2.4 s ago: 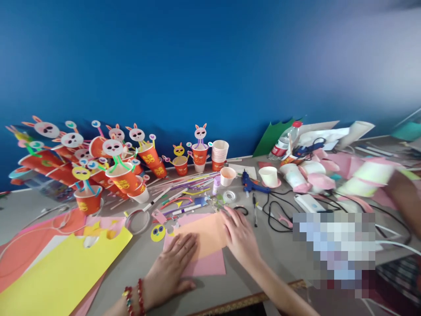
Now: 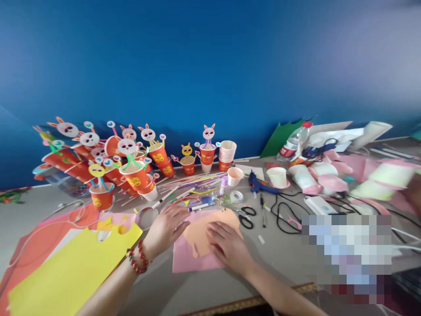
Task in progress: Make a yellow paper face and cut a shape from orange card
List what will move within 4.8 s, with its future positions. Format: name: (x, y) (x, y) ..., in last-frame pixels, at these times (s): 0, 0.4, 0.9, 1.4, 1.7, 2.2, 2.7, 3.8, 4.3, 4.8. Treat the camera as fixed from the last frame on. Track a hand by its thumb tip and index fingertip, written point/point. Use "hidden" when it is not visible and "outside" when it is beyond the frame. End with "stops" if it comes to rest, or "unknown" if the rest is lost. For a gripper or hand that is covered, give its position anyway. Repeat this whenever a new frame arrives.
black and white pen: (262, 209) (262, 205) (270, 216) (222, 244) (219, 242) (220, 244) (219, 246) (219, 247) (220, 247) (220, 244)
left hand: (190, 225)/(194, 218) (193, 243)/(197, 239) (189, 247)/(198, 246) (186, 258)/(200, 254) stops
right hand: (212, 244)/(205, 231) (258, 207)/(258, 199) (265, 213)/(255, 209) (211, 239)/(209, 244) (206, 243)/(207, 245) (208, 244)/(210, 251) (208, 243)/(210, 251) (209, 248)/(212, 256) (210, 249)/(214, 257) (210, 242)/(213, 251)

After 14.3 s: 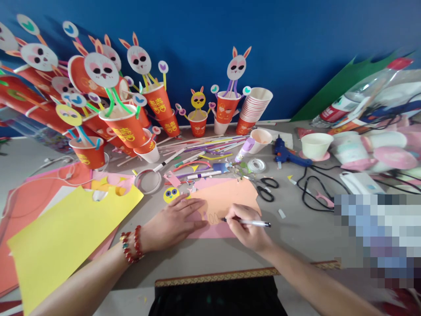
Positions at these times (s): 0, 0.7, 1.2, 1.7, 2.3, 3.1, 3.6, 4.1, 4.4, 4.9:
black and white pen: (246, 221) (245, 222) (247, 221) (254, 217) (299, 193) (291, 189) (286, 188) (296, 189) (299, 189) (286, 186)
left hand: (192, 228)/(210, 223) (193, 228)/(209, 224) (193, 227)/(210, 224) (191, 228)/(210, 225) (192, 226)/(210, 227) (194, 232)/(210, 228) (194, 220)/(203, 220) (155, 182)/(159, 184) (155, 178)/(160, 177) (199, 157)/(198, 153)
right hand: (230, 217)/(233, 226) (230, 220)/(235, 229) (230, 218)/(234, 227) (233, 209)/(229, 210) (297, 191)/(281, 175) (224, 189)/(219, 192) (284, 179)/(287, 183) (292, 182)/(289, 187) (288, 189)/(288, 186) (272, 184)/(275, 190)

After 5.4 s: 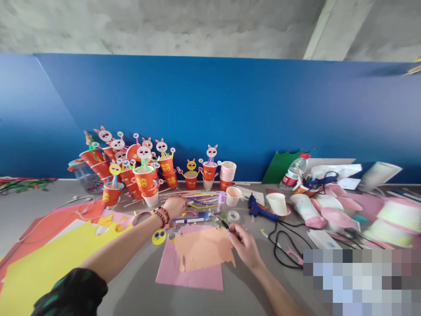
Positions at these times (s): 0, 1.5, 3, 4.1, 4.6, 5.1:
black and white pen: (228, 227) (220, 233) (187, 204) (189, 208) stops
white marker with green ends: hidden hidden hidden hidden (202, 253) (207, 264)
left hand: (190, 206)/(189, 200) (210, 227)/(212, 228) (180, 204)/(183, 202) (172, 202)/(173, 202) (193, 261)/(194, 259) (190, 271)/(188, 280)
right hand: (228, 231)/(230, 236) (223, 238)/(224, 244) (236, 232)/(225, 225) (223, 237)/(219, 238) (203, 252)/(203, 258) (196, 258)/(202, 274)

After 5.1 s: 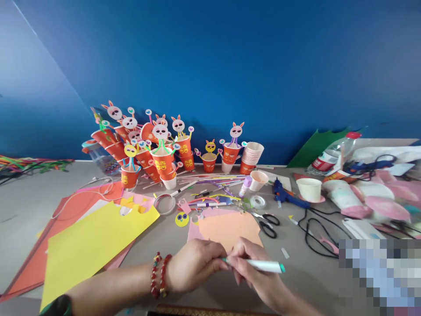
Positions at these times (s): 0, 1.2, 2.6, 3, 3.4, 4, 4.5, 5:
white marker with green ends: (257, 264) (236, 244) stops
left hand: (229, 264)/(223, 269) (203, 238)/(212, 240) stops
right hand: (234, 251)/(240, 266) (226, 242)/(226, 245) (225, 243)/(228, 250) (225, 245)/(229, 252) (226, 246)/(230, 253) (227, 248)/(231, 254) (226, 242)/(228, 249) (227, 244)/(230, 250)

